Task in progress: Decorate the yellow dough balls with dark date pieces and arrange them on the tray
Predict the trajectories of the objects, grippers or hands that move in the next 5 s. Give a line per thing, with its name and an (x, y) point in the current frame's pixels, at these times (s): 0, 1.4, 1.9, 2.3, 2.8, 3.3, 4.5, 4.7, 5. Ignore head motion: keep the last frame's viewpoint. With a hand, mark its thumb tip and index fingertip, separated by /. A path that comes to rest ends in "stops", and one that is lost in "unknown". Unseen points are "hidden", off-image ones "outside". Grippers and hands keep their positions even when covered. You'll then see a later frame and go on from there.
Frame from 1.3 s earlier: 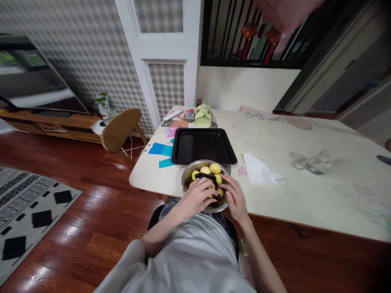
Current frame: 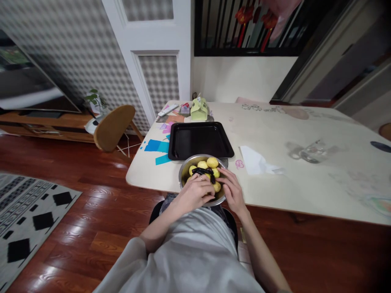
dark date piece: hidden (204, 181) (194, 172) (188, 166) (181, 159) hidden hidden hidden hidden
left hand: (215, 196)/(213, 197) (203, 183)/(205, 185) (183, 157)/(181, 149) (177, 157)/(181, 155) (178, 157)/(183, 157) (201, 173)/(205, 172) (215, 184)/(218, 185) (217, 186)/(218, 187) (217, 187)/(219, 189)

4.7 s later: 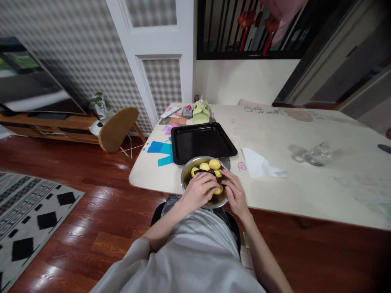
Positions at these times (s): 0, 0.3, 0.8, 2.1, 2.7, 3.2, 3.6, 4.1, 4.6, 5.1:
left hand: (219, 188)/(221, 189) (220, 189)/(222, 191) (220, 189)/(222, 190) (210, 182)/(213, 179) (214, 187)/(218, 183) (211, 185)/(215, 182) (214, 202)/(220, 199) (216, 200)/(217, 199) (204, 184)/(207, 180) (209, 194)/(208, 191)

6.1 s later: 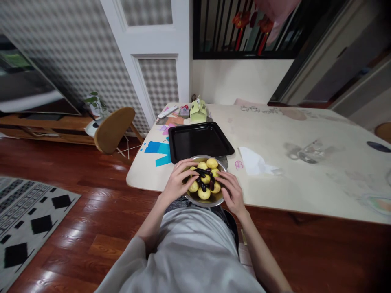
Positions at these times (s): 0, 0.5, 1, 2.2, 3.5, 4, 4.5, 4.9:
left hand: (197, 176)/(199, 176) (201, 180)/(203, 175) (204, 184)/(206, 177) (211, 199)/(220, 179) (218, 193)/(218, 184) (218, 195)/(214, 189) (217, 193)/(215, 187) (217, 190)/(216, 186)

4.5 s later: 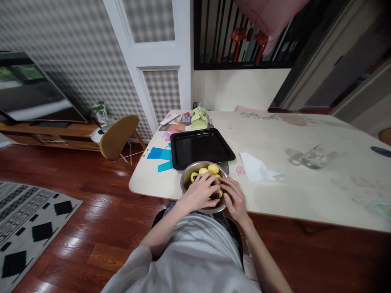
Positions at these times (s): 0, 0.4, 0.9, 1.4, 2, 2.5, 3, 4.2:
small bunch of dark dates: hidden hidden (212, 185) (185, 157) (187, 157) (185, 160) (185, 160) hidden
pair of dark dates: hidden hidden hidden (198, 179) (198, 179) (198, 179) (197, 180) (182, 161)
left hand: (219, 199)/(216, 193) (219, 196)/(217, 192) (217, 190)/(216, 188) (188, 156)/(188, 156) (188, 159)/(190, 158) (186, 161)/(189, 158) (197, 183)/(202, 179) (186, 162)/(188, 160)

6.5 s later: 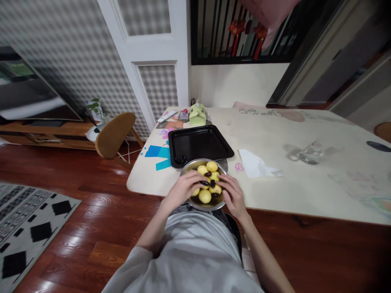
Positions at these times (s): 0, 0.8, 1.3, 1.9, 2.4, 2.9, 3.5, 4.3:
small bunch of dark dates: (204, 183) (182, 159) hidden hidden hidden hidden hidden hidden
left hand: (205, 185)/(209, 182) (184, 158)/(186, 155) (210, 201)/(217, 199) (215, 196)/(217, 196) (186, 158)/(187, 158) (180, 160)/(183, 159) (216, 188)/(212, 176) (217, 194)/(216, 190)

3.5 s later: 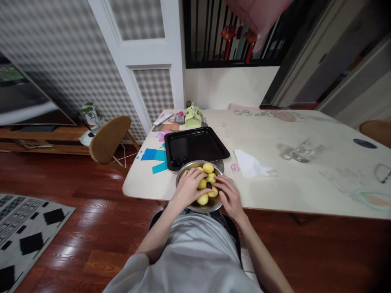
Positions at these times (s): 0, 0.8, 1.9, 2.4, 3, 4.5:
dark date piece: (210, 186) (210, 189) (179, 160) hidden hidden hidden
left hand: (213, 189)/(209, 178) (214, 195)/(213, 191) (185, 160)/(183, 159) (179, 161)/(181, 159) (176, 167)/(183, 158) (177, 167)/(183, 165)

